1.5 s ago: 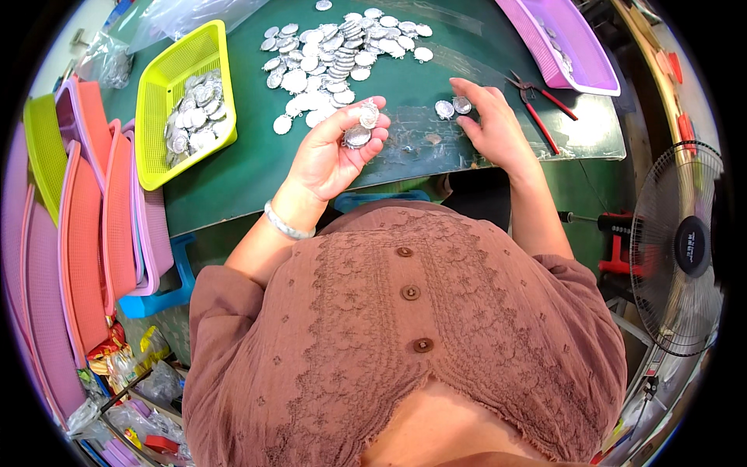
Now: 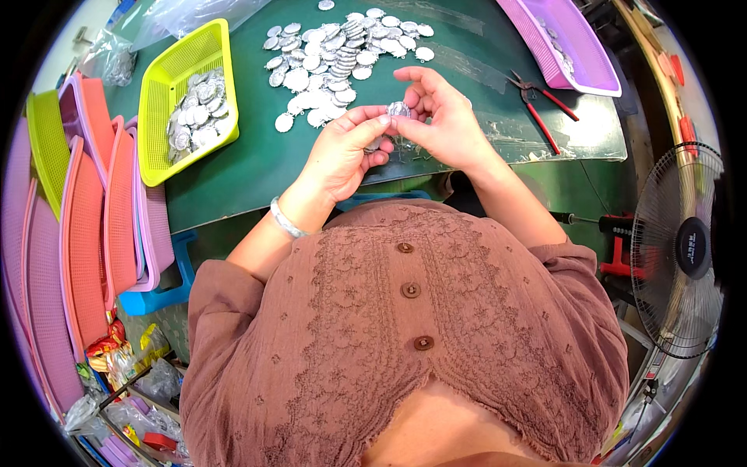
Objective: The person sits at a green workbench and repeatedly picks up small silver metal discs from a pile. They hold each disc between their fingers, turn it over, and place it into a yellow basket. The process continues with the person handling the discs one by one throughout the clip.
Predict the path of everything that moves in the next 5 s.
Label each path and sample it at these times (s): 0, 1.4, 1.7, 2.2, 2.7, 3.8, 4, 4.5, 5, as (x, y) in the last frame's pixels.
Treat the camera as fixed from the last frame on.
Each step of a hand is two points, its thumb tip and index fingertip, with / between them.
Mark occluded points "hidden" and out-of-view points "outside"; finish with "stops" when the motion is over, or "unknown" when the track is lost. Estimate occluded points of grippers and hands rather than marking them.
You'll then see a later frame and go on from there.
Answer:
stack of silver discs: (372, 142) (357, 135) (362, 136) (362, 133) (360, 137) (365, 141) (360, 138) (350, 136) (342, 134)
small silver disc: (398, 112) (392, 111) (391, 111) (376, 121) hidden hidden hidden hidden hidden
small silver disc: hidden hidden hidden hidden (461, 105) (378, 122) (370, 122) (359, 121) (351, 118)
cluster of silver discs: (404, 40) (404, 40) (404, 40) (404, 40) (404, 40) (404, 40) (404, 40) (390, 38) (383, 47)
left hand: (382, 118)/(389, 113) (355, 110)/(375, 104) (363, 113)/(377, 105) (358, 112)/(380, 102) (365, 119)/(371, 115) (365, 114)/(381, 110) (351, 110)/(380, 112) (340, 113)/(367, 111) (333, 113)/(358, 110)
right hand: (397, 120)/(398, 80) (407, 110)/(403, 83) (402, 113)/(402, 82) (454, 101)/(453, 67) (470, 112)/(464, 77) (392, 119)/(387, 83) (401, 102)/(392, 73) (386, 26)/(388, 1) (381, 48)/(374, 20)

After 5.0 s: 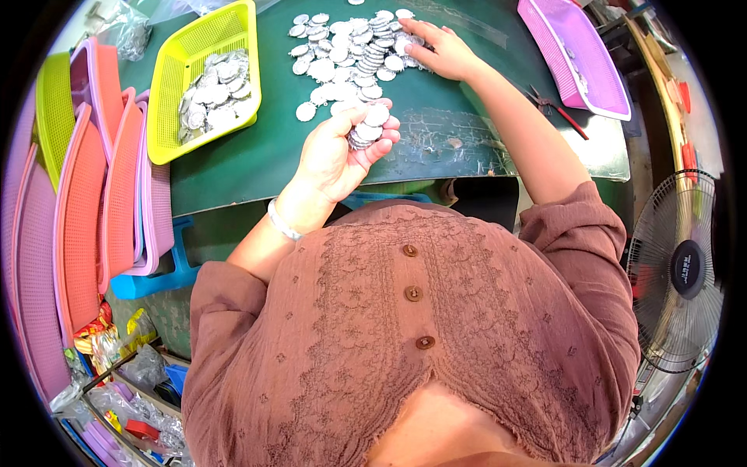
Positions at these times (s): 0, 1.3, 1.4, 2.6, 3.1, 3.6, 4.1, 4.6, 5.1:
stack of silver discs: (366, 130) (392, 139) (393, 139) (351, 110) (308, 107) (281, 140) (285, 123) (332, 88) (359, 81)
cluster of silver discs: (409, 48) (433, 79) stops
small silver disc: hidden (406, 123) (406, 123) (358, 93) (313, 90) (284, 124) (291, 106) (338, 73) (366, 67)
left hand: (360, 107)/(385, 107) (388, 110)/(415, 118) (388, 110)/(415, 119) (335, 97)/(368, 71) (287, 100)/(323, 69) (265, 133)/(301, 94) (266, 113)/(304, 84) (319, 74)/(349, 60) (348, 64)/(377, 57)
right hand: (407, 49)/(402, 21) (421, 111)/(407, 79) (421, 111)/(407, 79) (491, 155)/(509, 152) (382, 437)/outside (290, 419)/(258, 435) (359, 239)/(370, 222) (423, 121)/(424, 109) (441, 104)/(443, 91)

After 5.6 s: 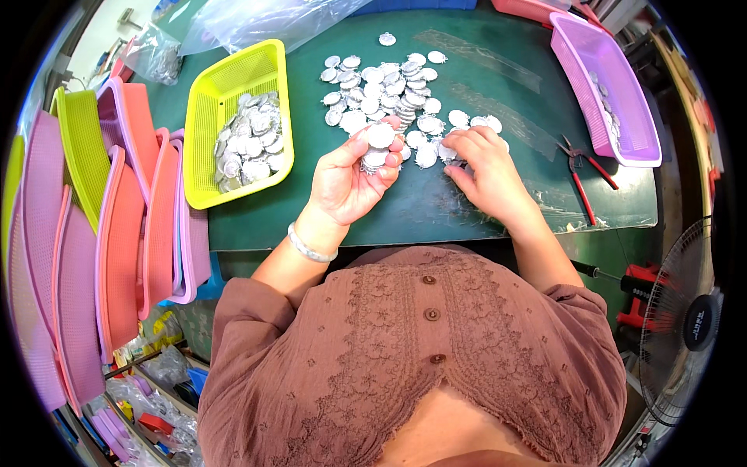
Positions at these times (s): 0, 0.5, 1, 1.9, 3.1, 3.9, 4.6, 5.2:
stack of silver discs: (376, 149) (374, 157) (374, 162) (384, 166) (399, 188) (396, 180) (405, 195) hidden
small silver disc: (381, 135) (378, 143) (380, 147) (396, 156) hidden hidden hidden hidden
small silver disc: (448, 151) (448, 151) (448, 151) (446, 150) (429, 168) (408, 164) hidden hidden
small silver disc: hidden hidden hidden hidden hidden hidden (421, 174) (608, 108)
left hand: (362, 133)/(395, 121) (359, 142)/(393, 126) (361, 146)/(394, 133) (392, 159)/(394, 150) (413, 163)/(413, 163) (389, 151)/(421, 158) (413, 163)/(424, 175) (236, 120)/(233, 106)
right hand: (456, 169)/(451, 145) (457, 163)/(448, 144) (459, 159)/(449, 141) (455, 160)/(448, 141) (441, 156)/(433, 141) (439, 150)/(436, 128) (431, 168)/(424, 142) (593, 102)/(601, 84)

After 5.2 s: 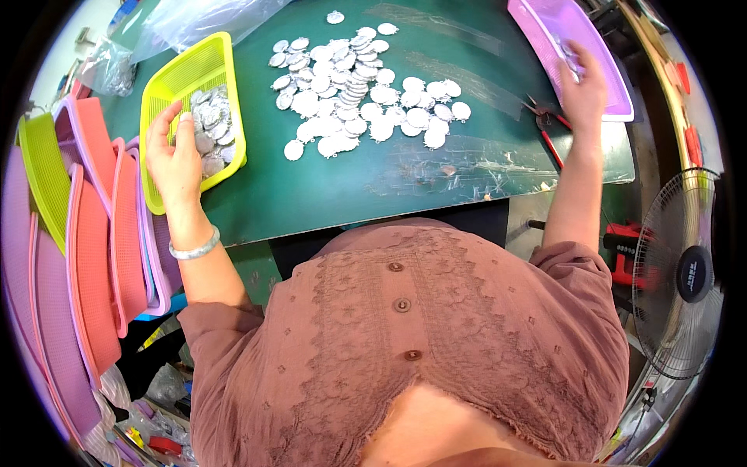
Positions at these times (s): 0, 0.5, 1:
small silver disc: hidden (330, 129) (376, 133)
left hand: (185, 118)/(181, 105) (330, 130)/(337, 116) (379, 128)/(385, 125)
right hand: (556, 58)/(563, 40) (447, 97)/(428, 70) (403, 119)/(393, 92)

